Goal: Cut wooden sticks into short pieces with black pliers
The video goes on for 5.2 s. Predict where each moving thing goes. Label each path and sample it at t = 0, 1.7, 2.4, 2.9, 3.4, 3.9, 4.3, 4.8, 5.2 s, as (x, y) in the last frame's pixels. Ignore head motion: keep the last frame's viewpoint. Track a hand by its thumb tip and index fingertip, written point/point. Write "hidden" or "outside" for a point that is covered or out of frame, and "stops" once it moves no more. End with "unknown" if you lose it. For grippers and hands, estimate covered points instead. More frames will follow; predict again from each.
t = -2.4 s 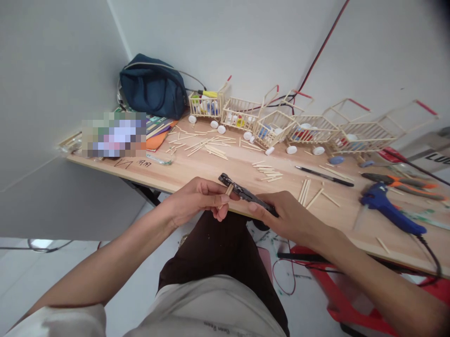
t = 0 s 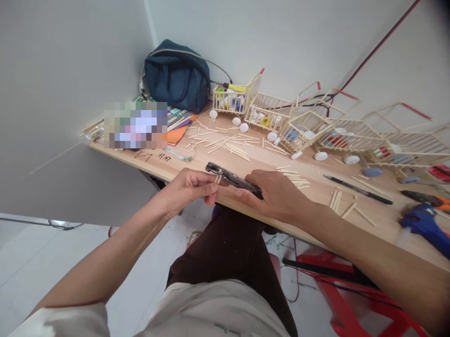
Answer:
black cutting pliers: (235, 181) (380, 134) (390, 137) (394, 138) (380, 141) (360, 144) (377, 141) (385, 142) (385, 143)
left hand: (224, 188)/(227, 192) (281, 161)/(279, 164) (287, 157)/(281, 162) (287, 155)/(286, 160) (296, 154)/(293, 155) (300, 155)/(294, 157) (291, 166)/(287, 168) (286, 167)/(287, 170) (284, 170)/(286, 171)
right hand: (235, 191)/(250, 194) (404, 134)/(334, 146) (420, 138)/(345, 147) (423, 138)/(349, 145) (409, 137)/(341, 145) (363, 137)/(329, 148) (381, 134)/(343, 147) (392, 134)/(348, 143) (399, 133)/(347, 144)

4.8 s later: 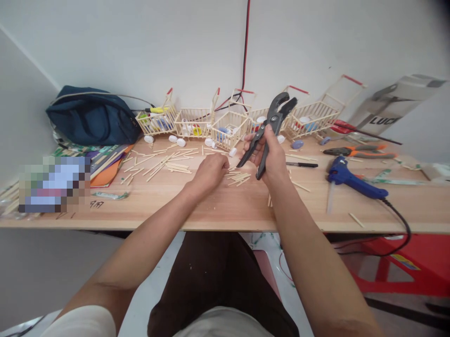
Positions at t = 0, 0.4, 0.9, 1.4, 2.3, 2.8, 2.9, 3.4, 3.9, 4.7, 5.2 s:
black cutting pliers: (270, 128) (270, 129) (271, 128) (267, 131) (236, 141) (236, 143) (237, 144) (235, 145) (233, 147) (232, 146) (282, 127)
short wooden sticks: hidden hidden (227, 164) (206, 156) (216, 150) (216, 147) (217, 147) (215, 154) (215, 155) (215, 153) (226, 158)
left hand: (224, 170)/(227, 172) (224, 173)/(227, 173) (234, 169)/(232, 165) (210, 161)/(210, 161) (221, 152)/(218, 152) (221, 151)/(221, 148) (221, 149)/(221, 149) (218, 147)/(219, 151) (218, 151)/(221, 153) (217, 148)/(219, 155) (227, 162)/(221, 171)
right hand: (269, 122)/(251, 137) (273, 120)/(250, 137) (273, 120)/(250, 140) (269, 122)/(247, 142) (222, 152)/(224, 162) (222, 152)/(226, 163) (222, 152)/(226, 163) (220, 157)/(222, 164) (215, 160)/(223, 169) (216, 159)/(222, 168) (271, 126)/(262, 135)

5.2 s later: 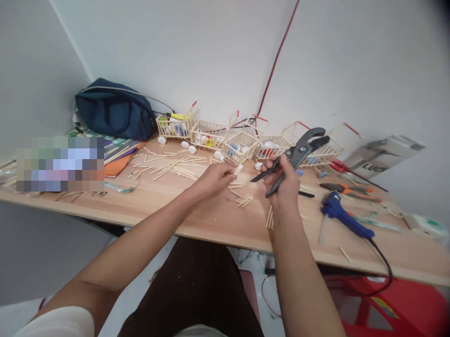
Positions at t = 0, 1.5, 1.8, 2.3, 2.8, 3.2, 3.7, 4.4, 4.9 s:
black cutting pliers: (292, 157) (245, 163) (246, 165) (246, 165) (245, 166) (243, 168) (257, 159) (275, 158) (265, 184)
short wooden sticks: (235, 173) (229, 166) (229, 165) (229, 167) (228, 170) (228, 170) (235, 169) (240, 184) (235, 174)
left hand: (236, 177)/(229, 184) (233, 163)/(230, 163) (234, 165)/(229, 167) (237, 166)/(231, 171) (233, 165)/(231, 168) (234, 167)/(230, 171) (238, 172)/(232, 180) (237, 187)/(236, 191) (242, 181)/(239, 187)
right hand: (283, 154)/(273, 160) (232, 175)/(233, 178) (230, 175)/(234, 179) (231, 175)/(233, 182) (230, 178)/(229, 179) (228, 178)/(230, 180) (242, 168)/(239, 172) (261, 160)/(256, 162) (271, 176)/(246, 191)

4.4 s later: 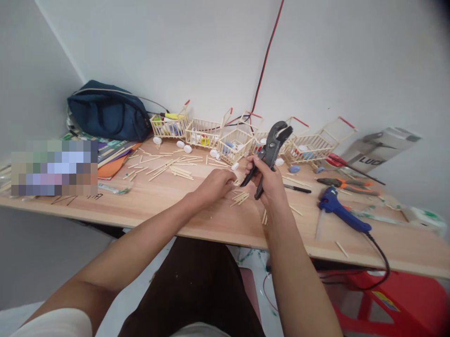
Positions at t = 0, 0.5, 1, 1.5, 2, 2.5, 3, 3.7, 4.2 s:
black cutting pliers: (268, 154) (258, 180) (255, 198) (252, 197) (247, 199) (224, 182) (202, 167) (211, 166) (209, 168)
short wooden sticks: (236, 182) (228, 172) (235, 185) (236, 189) (231, 191) (209, 174) (189, 161) stops
left hand: (232, 185)/(231, 189) (234, 179)/(233, 185) (241, 191)/(237, 194) (239, 194)/(237, 197) (229, 193)/(232, 199) (206, 178)/(210, 184) (188, 163)/(191, 167) (188, 160)/(192, 165) (191, 162)/(192, 167)
right hand: (253, 157)/(250, 160) (262, 173)/(240, 189) (260, 204)/(250, 215) (253, 209)/(256, 222) (242, 215)/(254, 223) (219, 194)/(237, 205) (198, 173)/(217, 183) (205, 160)/(210, 182) (204, 176)/(222, 184)

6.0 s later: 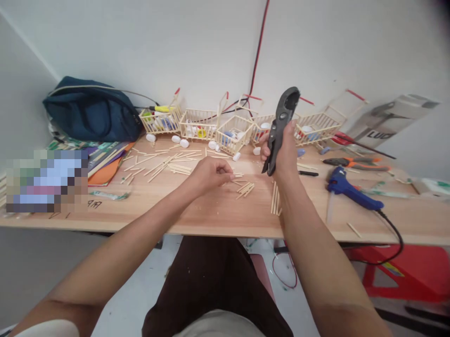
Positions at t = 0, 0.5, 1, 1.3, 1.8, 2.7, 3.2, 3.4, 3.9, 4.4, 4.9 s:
black cutting pliers: (280, 127) (275, 129) (275, 131) (275, 131) (278, 130) (282, 131) (278, 133) (275, 134) (270, 137) (232, 150) (225, 154)
short wooden sticks: hidden hidden hidden hidden hidden hidden (244, 173) (225, 168) (212, 177) (218, 171) (221, 178)
left hand: (236, 177)/(232, 180) (239, 183)/(243, 186) (240, 181)/(242, 183) (248, 179)/(249, 180) (244, 175)/(247, 176) (245, 172)/(248, 176) (249, 172)/(248, 170) (228, 169)/(229, 158) (216, 183)/(219, 176) (226, 175)/(214, 152) (229, 182)/(224, 159)
right hand: (294, 120)/(262, 142) (300, 122)/(252, 137) (294, 120)/(255, 142) (294, 119)/(257, 139) (295, 119)/(259, 134) (302, 117)/(264, 138) (302, 117)/(263, 141) (299, 118)/(261, 142) (290, 118)/(257, 145) (224, 164)/(223, 163) (218, 169)/(222, 171)

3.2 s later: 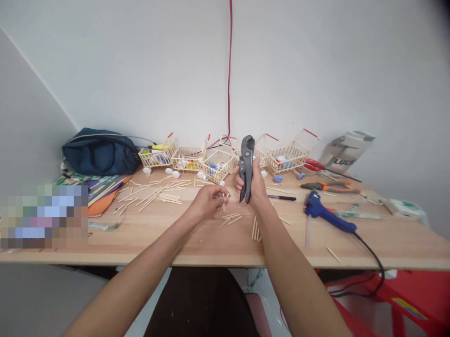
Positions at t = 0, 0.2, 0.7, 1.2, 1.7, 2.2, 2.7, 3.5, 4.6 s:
black cutting pliers: (246, 167) (245, 167) (240, 170) (212, 181) (207, 184) (203, 189) (203, 188) (203, 187) (203, 183)
short wooden sticks: (224, 200) (207, 197) (197, 205) (201, 200) (204, 206) stops
left hand: (229, 199)/(228, 198) (210, 198)/(211, 188) (201, 211)/(204, 204) (206, 203)/(200, 182) (209, 209)/(208, 189) (205, 207)/(205, 201) (203, 208)/(204, 207) (205, 207)/(205, 205) (203, 207)/(203, 211)
right hand: (261, 155)/(236, 173) (259, 155)/(236, 173) (252, 156)/(232, 176) (204, 193)/(206, 192) (200, 198)/(205, 200) (201, 199)/(204, 199) (200, 200)/(203, 201) (201, 198)/(205, 202) (201, 195)/(207, 199)

